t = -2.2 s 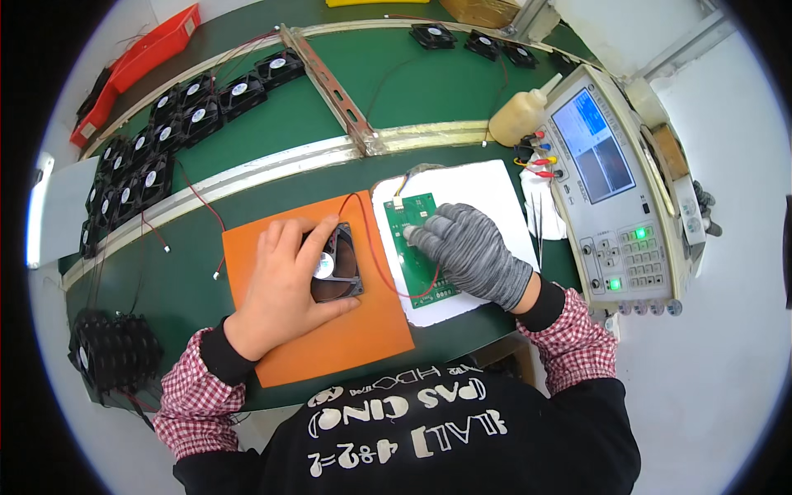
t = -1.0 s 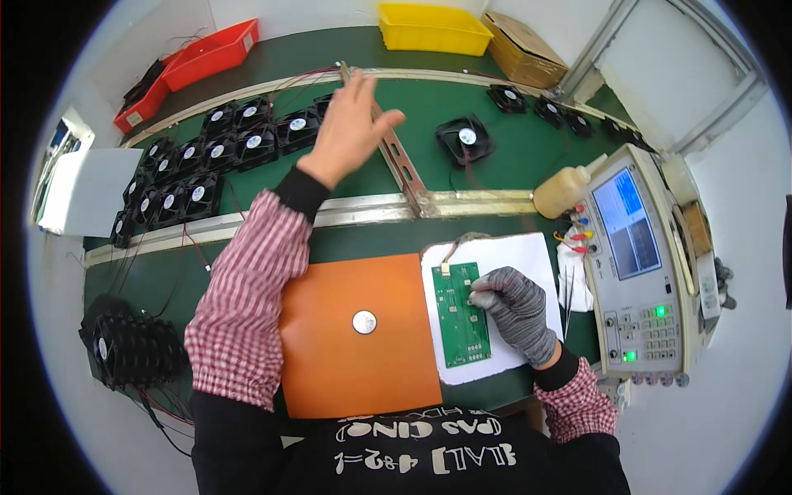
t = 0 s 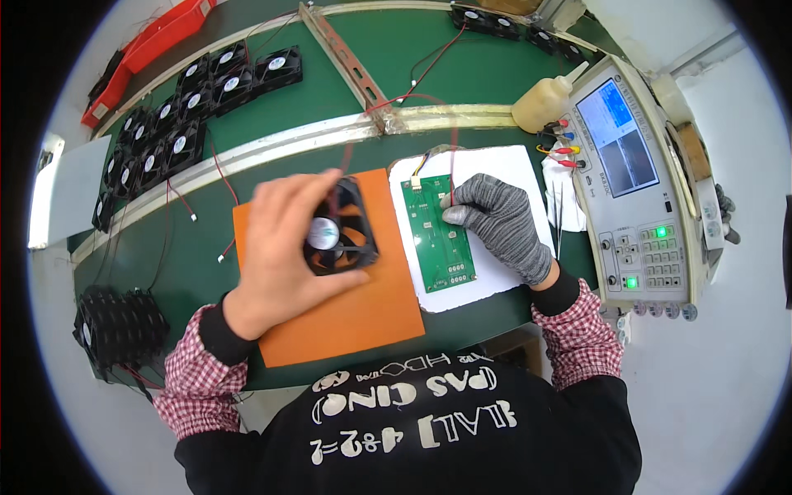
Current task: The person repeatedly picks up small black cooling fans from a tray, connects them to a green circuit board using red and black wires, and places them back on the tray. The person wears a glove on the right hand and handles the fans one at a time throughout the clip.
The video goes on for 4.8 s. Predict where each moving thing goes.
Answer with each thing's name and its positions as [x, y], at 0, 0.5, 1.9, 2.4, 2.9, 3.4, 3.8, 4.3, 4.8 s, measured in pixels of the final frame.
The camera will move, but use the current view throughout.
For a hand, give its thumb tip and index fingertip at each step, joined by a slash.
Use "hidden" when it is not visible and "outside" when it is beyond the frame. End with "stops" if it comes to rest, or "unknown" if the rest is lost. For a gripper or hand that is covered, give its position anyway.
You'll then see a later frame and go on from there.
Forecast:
small black cooling fan: [332, 230] [348, 244] [444, 21] stops
small black cooling fan: [278, 67] [278, 67] [306, 63] [418, 346] [337, 273] [340, 278] outside [462, 329] [511, 28]
small black cooling fan: [233, 89] [233, 89] [233, 89] [233, 89] [233, 89] [233, 89] [233, 89] [233, 89] [398, 273]
left hand: [348, 269]/[336, 175] [364, 294]/[359, 195] [316, 85]/[298, 39] [370, 363]/[416, 362] [299, 251]/[334, 228] [360, 310]/[348, 222] outside/[367, 453] [382, 247]/[382, 182] [398, 272]/[437, 232]
right hand: [451, 216]/[450, 205] [461, 224]/[445, 221] [451, 213]/[455, 194] [423, 279]/[394, 251] [448, 227]/[446, 219] [445, 232]/[454, 222] [443, 237]/[450, 224] [448, 234]/[452, 226] [458, 242]/[468, 192]

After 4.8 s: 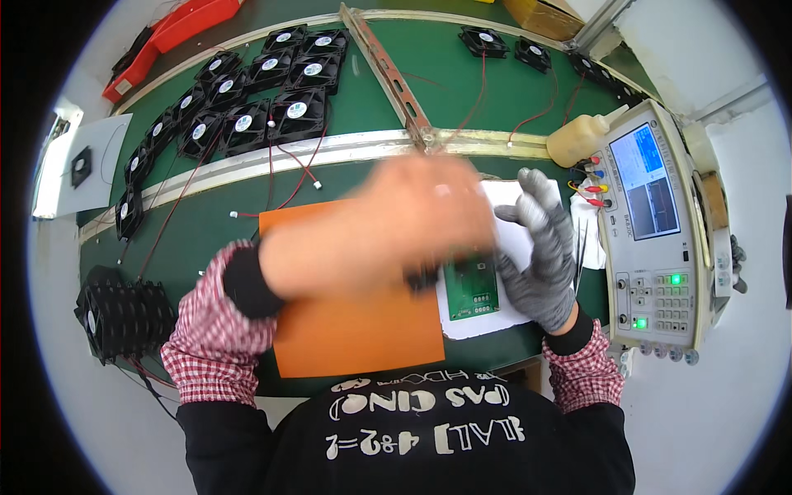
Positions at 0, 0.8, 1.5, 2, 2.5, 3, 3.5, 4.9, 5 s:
small black cooling fan: [431, 262] [365, 274] [301, 461] [439, 411] [535, 49] stops
small black cooling fan: [298, 115] [298, 115] [298, 115] [298, 115] [394, 124] [258, 170] [366, 278] [494, 47] [494, 47]
small black cooling fan: [245, 127] [245, 127] [245, 127] [245, 127] [245, 127] [245, 127] [245, 127] [376, 109] [459, 232]
left hand: [427, 268]/[469, 236] [342, 270]/[361, 214] outside/[357, 465] [391, 347]/[344, 285] [372, 174]/[370, 170] [252, 237]/[253, 230] [358, 313]/[359, 230] [362, 154]/[358, 148] [391, 267]/[390, 267]
right hand: [486, 253]/[501, 206] [476, 251]/[480, 240] [465, 257]/[475, 244] [470, 253]/[479, 242] [500, 236]/[524, 201] [508, 254]/[500, 240] [471, 252]/[478, 242] [494, 237]/[518, 200] [474, 266]/[492, 211]

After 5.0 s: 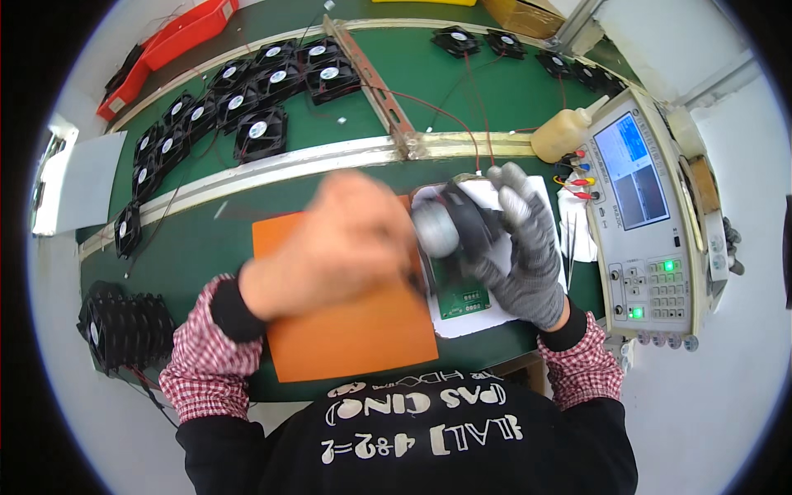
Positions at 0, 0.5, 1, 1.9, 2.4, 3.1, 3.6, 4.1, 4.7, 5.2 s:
small black cooling fan: [448, 230] [304, 204] [360, 266] [354, 445] [499, 56] [499, 56] [499, 56] hidden hidden hidden
small black cooling fan: [261, 134] [261, 134] [261, 134] [261, 134] [286, 116] [268, 188] [356, 266] [361, 280] [317, 442] [440, 107]
small black cooling fan: [332, 79] [332, 79] [332, 79] [332, 79] [332, 79] [332, 79] [332, 79] [332, 79] [332, 79] [283, 98]
left hand: [383, 265]/[382, 265] [282, 252]/[282, 246] [366, 309]/[361, 217] [264, 420]/[287, 379] [316, 133]/[270, 119] [259, 200]/[281, 168] [365, 303]/[359, 218] [366, 313]/[367, 232] [290, 471]/[338, 458] [412, 124]/[397, 64]
right hand: [465, 264]/[479, 208] [484, 246]/[479, 234] [467, 251]/[473, 239] [462, 252]/[466, 244] [478, 238]/[487, 226] [479, 252]/[474, 237] [470, 244]/[469, 235] [470, 248]/[476, 240] [461, 250]/[468, 242] [472, 247]/[477, 238]

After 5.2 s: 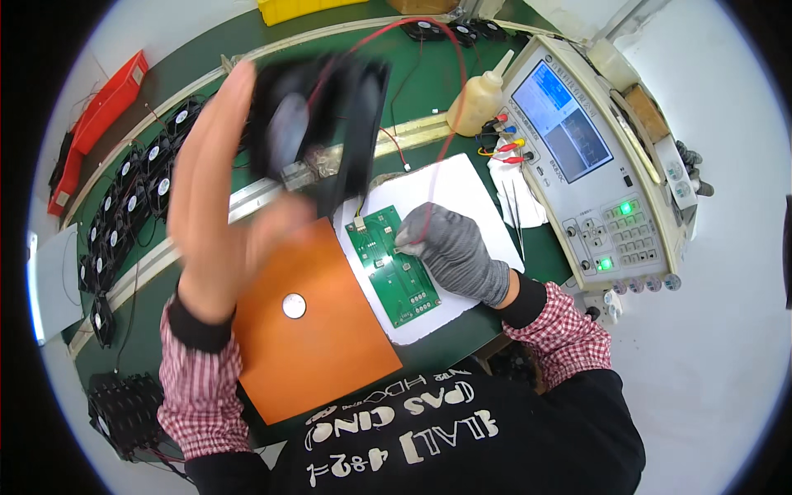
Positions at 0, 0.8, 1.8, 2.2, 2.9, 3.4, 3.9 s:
small black cooling fan: [309, 130] [409, 42] stops
small black cooling fan: [179, 175] [92, 306] outside outside [394, 39] stops
small black cooling fan: [180, 161] [180, 161] [180, 161] [180, 161] [218, 145] [185, 248] [290, 309]
left hand: [280, 162]/[245, 109] [88, 262]/[86, 240] outside/[235, 478] [183, 480]/[254, 470] [221, 186]/[216, 182] [190, 301]/[186, 296] [299, 332]/[279, 274]
right hand: [403, 250]/[404, 241] [410, 247]/[399, 234] [400, 256]/[402, 245] [397, 257]/[399, 247] [408, 240]/[415, 200] [426, 243]/[418, 234] [402, 245]/[401, 237]

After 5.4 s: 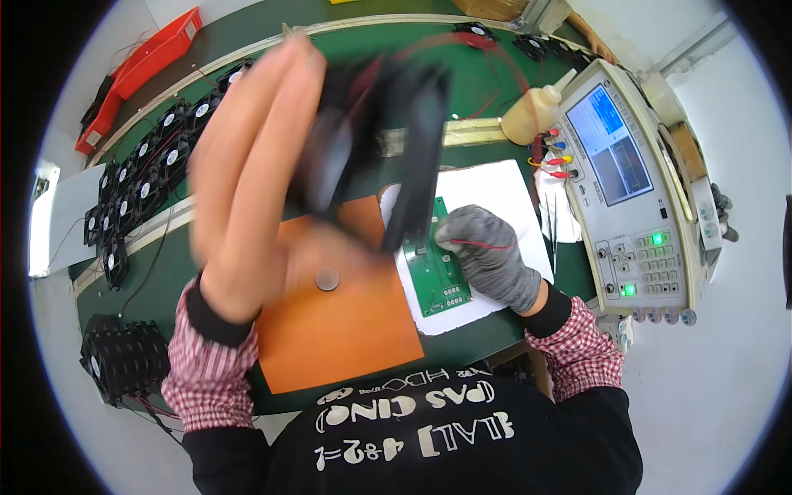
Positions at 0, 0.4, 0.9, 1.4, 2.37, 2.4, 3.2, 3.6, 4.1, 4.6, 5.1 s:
small black cooling fan: [365, 148] [432, 37] [432, 37] [432, 37] [432, 37] [432, 37] hidden hidden hidden hidden hidden
small black cooling fan: hidden [308, 132] [201, 203] [340, 271] [394, 124] [401, 84] [459, 29] hidden hidden hidden hidden
small black cooling fan: [288, 68] [288, 68] [288, 68] [288, 68] [288, 68] [288, 68] [314, 114] [354, 312] [333, 318] [256, 332] [81, 342]
left hand: [350, 169]/[303, 62] [310, 169]/[308, 130] [226, 231]/[223, 207] [355, 318]/[338, 226] [363, 209]/[318, 84] [365, 140]/[337, 50] [338, 150]/[318, 94] [357, 342]/[388, 268] [352, 358]/[313, 267] [299, 334]/[249, 267] [109, 364]/[68, 314]
right hand: [446, 243]/[445, 234] [456, 233]/[460, 205] [460, 231]/[453, 219] [446, 248]/[445, 231] [448, 242]/[455, 232] [449, 241]/[454, 229] [440, 241]/[434, 225] [409, 302]/[386, 241] [402, 310]/[386, 301] [403, 329]/[381, 329] [407, 318]/[391, 317]

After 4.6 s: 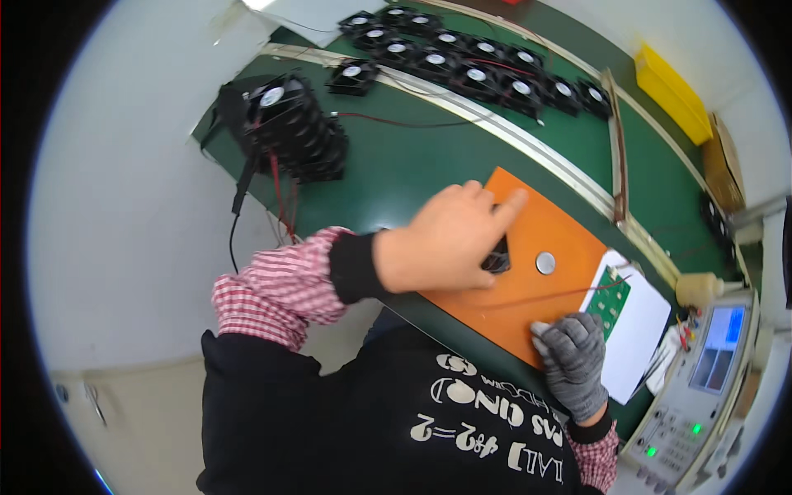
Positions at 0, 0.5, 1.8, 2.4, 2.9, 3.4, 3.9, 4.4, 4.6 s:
small black cooling fan: [490, 241] [281, 68] [312, 85] stops
small black cooling fan: [594, 98] [594, 98] [583, 336] [575, 182] [567, 262] [571, 276] [684, 322] [689, 186] [689, 186]
small black cooling fan: [522, 93] [522, 93] [522, 93] [522, 93] [522, 93] [522, 93] [522, 93] [610, 169] [649, 288]
left hand: [486, 273]/[509, 197] [283, 112]/[289, 40] [522, 338]/[547, 357] [511, 171]/[558, 184] [538, 260]/[575, 218] [531, 296]/[587, 260] [559, 341]/[604, 269] [594, 198]/[591, 190] [613, 295]/[621, 296]
right hand: [542, 340]/[541, 326] [550, 336]/[552, 324] [591, 337]/[593, 309] [616, 331]/[616, 317] [608, 313]/[615, 303] [605, 314]/[610, 305] [600, 312]/[607, 306] [627, 314]/[643, 294] [556, 368]/[564, 335]

